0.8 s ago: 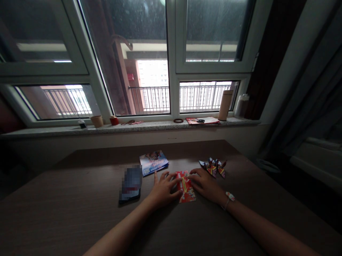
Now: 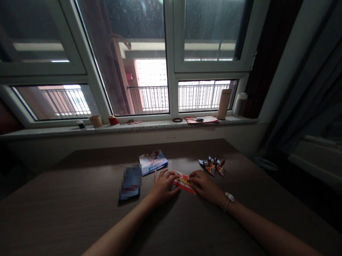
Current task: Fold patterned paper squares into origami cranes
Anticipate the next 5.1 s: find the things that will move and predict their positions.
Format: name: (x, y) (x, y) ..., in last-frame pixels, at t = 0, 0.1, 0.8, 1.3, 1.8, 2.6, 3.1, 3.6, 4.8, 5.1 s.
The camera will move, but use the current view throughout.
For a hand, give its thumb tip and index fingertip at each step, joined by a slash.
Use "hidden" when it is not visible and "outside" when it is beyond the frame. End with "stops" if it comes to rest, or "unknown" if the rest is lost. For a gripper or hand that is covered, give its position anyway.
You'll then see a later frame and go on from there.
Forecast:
left hand: (179, 190)/(180, 179) (179, 189)/(181, 180) (178, 184)/(178, 183) (177, 186)/(177, 171) (173, 183)/(173, 166) (179, 187)/(181, 177) (177, 187)/(183, 181) (182, 198)/(184, 184) (174, 181)/(176, 165) (175, 182)/(178, 175)
right hand: (191, 184)/(187, 182) (189, 188)/(187, 181) (189, 190)/(186, 183) (194, 179)/(192, 180) (199, 177)/(192, 167) (189, 189)/(185, 183) (189, 199)/(185, 180) (189, 194)/(186, 183) (194, 177)/(192, 165) (193, 179)/(187, 175)

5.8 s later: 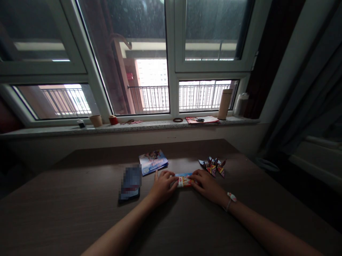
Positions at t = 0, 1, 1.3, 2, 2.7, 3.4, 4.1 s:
left hand: (177, 183)/(180, 179) (177, 182)/(180, 177) (177, 182)/(180, 177) (177, 182)/(180, 176) (183, 191)/(183, 187) (181, 193)/(185, 190) (180, 189)/(185, 186)

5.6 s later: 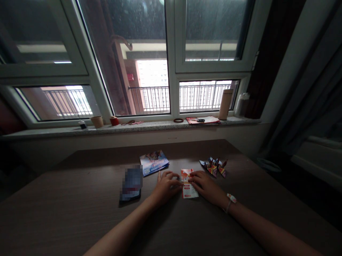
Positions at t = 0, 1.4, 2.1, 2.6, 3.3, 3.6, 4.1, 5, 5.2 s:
left hand: (181, 189)/(184, 186) (184, 193)/(185, 184) (185, 196)/(185, 183) (185, 198)/(186, 184) (183, 198)/(185, 184) (183, 195)/(184, 185) stops
right hand: (192, 183)/(188, 182) (193, 183)/(188, 180) (198, 194)/(188, 179) (199, 200)/(189, 178) (196, 185)/(192, 181) stops

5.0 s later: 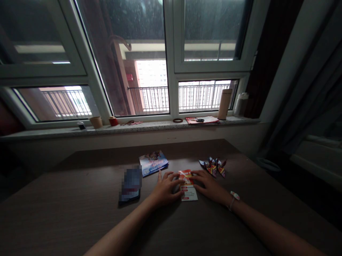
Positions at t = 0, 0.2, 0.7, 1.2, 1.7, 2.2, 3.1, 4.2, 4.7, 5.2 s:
right hand: (194, 186)/(188, 178) (194, 186)/(188, 178) (194, 186)/(187, 178) (193, 186)/(187, 178) (194, 186)/(187, 178) (193, 180)/(188, 178) (193, 190)/(188, 178) (195, 187)/(193, 188) (195, 179)/(191, 179) (194, 178)/(189, 175)

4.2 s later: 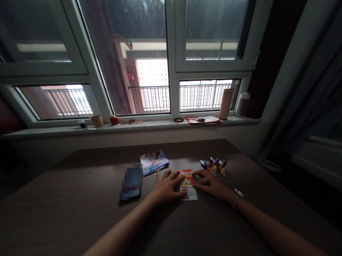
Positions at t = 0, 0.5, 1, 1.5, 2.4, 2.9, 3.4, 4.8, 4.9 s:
red, white and blue patterned paper square: (188, 185) (188, 185) (188, 185) (188, 185) (188, 185) (188, 185) (188, 185) (184, 179) (183, 179)
right hand: (195, 186)/(193, 187) (195, 179)/(191, 178) (195, 177)/(190, 175) (193, 177)/(190, 172) (192, 177)/(190, 177) (192, 182)/(189, 177) (195, 188)/(190, 176) (194, 191)/(189, 180) (194, 191)/(189, 180)

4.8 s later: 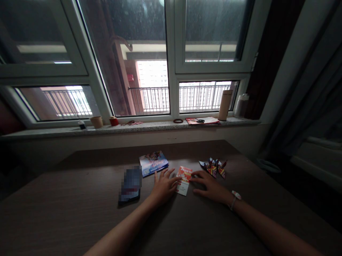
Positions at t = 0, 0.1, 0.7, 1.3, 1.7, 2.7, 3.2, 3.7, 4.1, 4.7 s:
red, white and blue patterned paper square: (183, 181) (183, 181) (183, 181) (183, 180) (183, 180) (178, 178) (178, 182) (182, 188) stops
left hand: (178, 185)/(182, 178) (179, 185)/(181, 178) (182, 191)/(181, 179) (182, 191)/(181, 180) (182, 191)/(181, 179) (178, 186)/(181, 176) (180, 188)/(184, 181) (183, 192)/(186, 185) stops
right hand: (194, 192)/(188, 181) (194, 192)/(188, 181) (193, 184)/(188, 181) (196, 178)/(191, 173) (196, 177)/(191, 172) (195, 181)/(189, 178) (194, 182)/(188, 180) (190, 182)/(187, 182) (189, 183)/(189, 184) (190, 195)/(188, 182)

